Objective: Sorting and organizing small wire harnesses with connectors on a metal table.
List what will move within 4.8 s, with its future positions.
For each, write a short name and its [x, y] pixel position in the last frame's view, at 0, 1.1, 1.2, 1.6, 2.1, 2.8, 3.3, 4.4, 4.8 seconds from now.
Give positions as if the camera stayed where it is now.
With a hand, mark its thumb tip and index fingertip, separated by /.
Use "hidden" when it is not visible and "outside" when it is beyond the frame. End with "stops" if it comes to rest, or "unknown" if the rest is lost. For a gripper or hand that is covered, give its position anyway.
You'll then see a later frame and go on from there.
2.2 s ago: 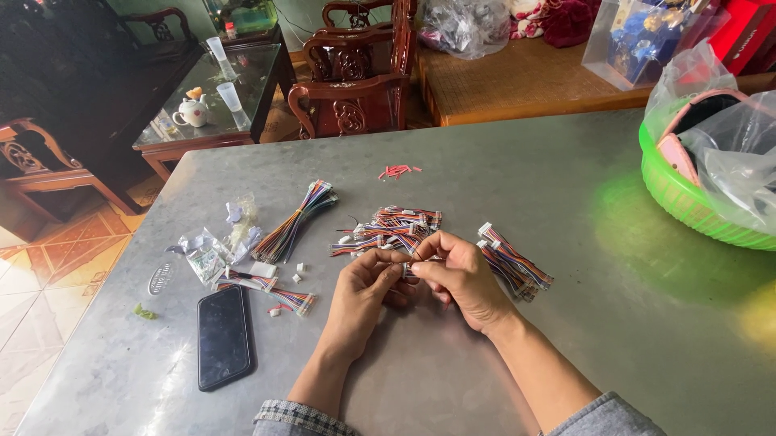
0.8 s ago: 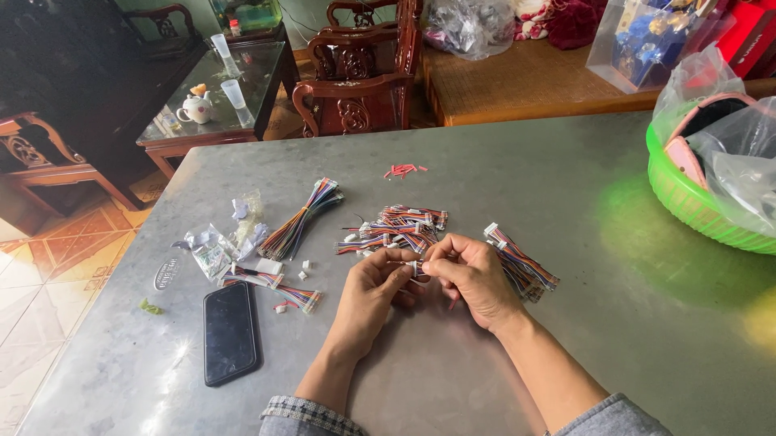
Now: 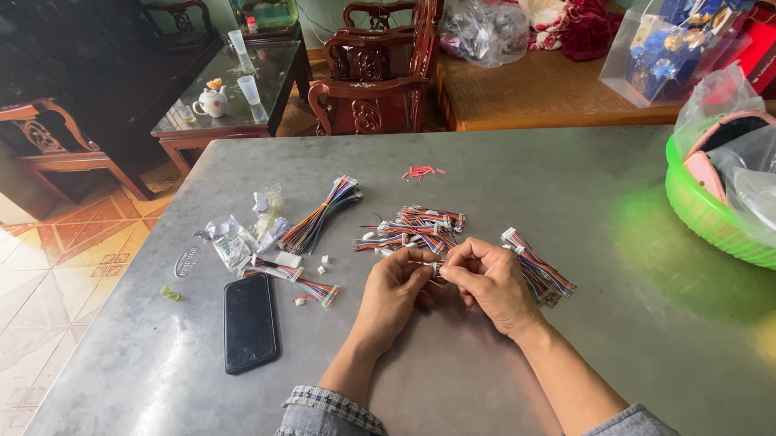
multicolored wire harness with white connector: [439, 269] [436, 262] [435, 262] [439, 257] [448, 240] [459, 238] [462, 250] [455, 257] [448, 255]
left hand: [430, 268]/[439, 258] [406, 246]/[412, 238] [407, 247]/[413, 238] [415, 253]/[417, 240] [423, 265]/[426, 250] [437, 263]/[439, 256] [447, 275]/[440, 263] [451, 278]/[452, 288] [442, 275]/[448, 283]
right hand: [441, 272]/[448, 275] [450, 269]/[448, 254] [447, 271]/[447, 261] [456, 264]/[457, 262] [459, 246]/[458, 240] [450, 254]/[449, 256] [449, 253]/[454, 261] [444, 254]/[450, 267] [445, 247]/[447, 248]

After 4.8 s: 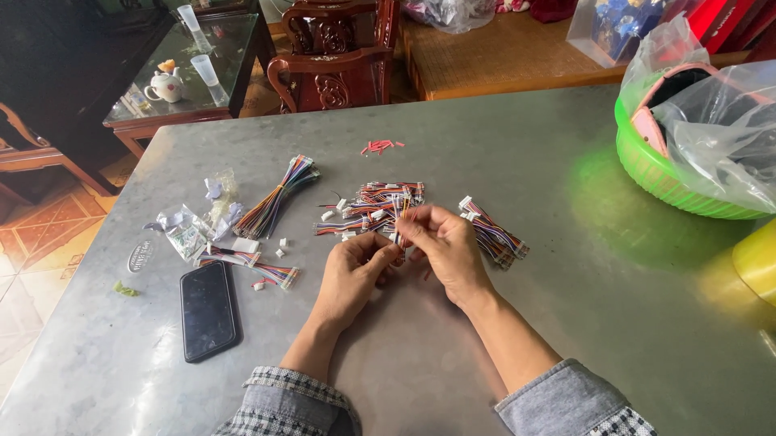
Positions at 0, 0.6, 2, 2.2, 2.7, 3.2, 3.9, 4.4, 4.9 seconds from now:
multicolored wire harness with white connector: [400, 228] [426, 216] [407, 222] [407, 222] [404, 224] [404, 227] stops
small white plastic connector: hidden [392, 244] [383, 231] [382, 231] [380, 226] [383, 231] [392, 236] stops
left hand: [396, 248]/[403, 255] [391, 258]/[391, 240] [386, 236]/[387, 221] [385, 237]/[386, 220] [377, 230]/[385, 214] [381, 234]/[390, 223] [385, 234]/[390, 233] [388, 245]/[392, 223] [387, 248]/[393, 224]
right hand: [396, 219]/[400, 221] [419, 221]/[420, 219] [394, 233]/[402, 235] [393, 232]/[400, 232] [393, 234]/[399, 235] [390, 238]/[397, 238] [392, 240]/[396, 241] [398, 246]/[404, 242] [398, 247]/[402, 243]

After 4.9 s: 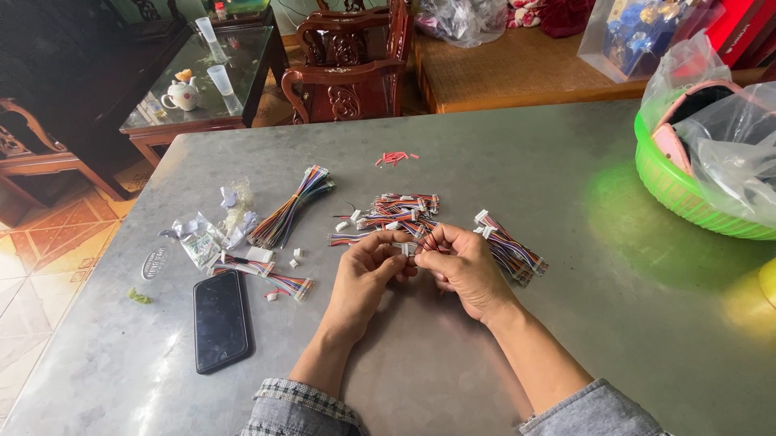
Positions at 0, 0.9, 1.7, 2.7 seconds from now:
left hand: [403, 260]/[409, 237] [408, 254]/[411, 242] [406, 260]/[410, 238] [407, 248]/[408, 257]

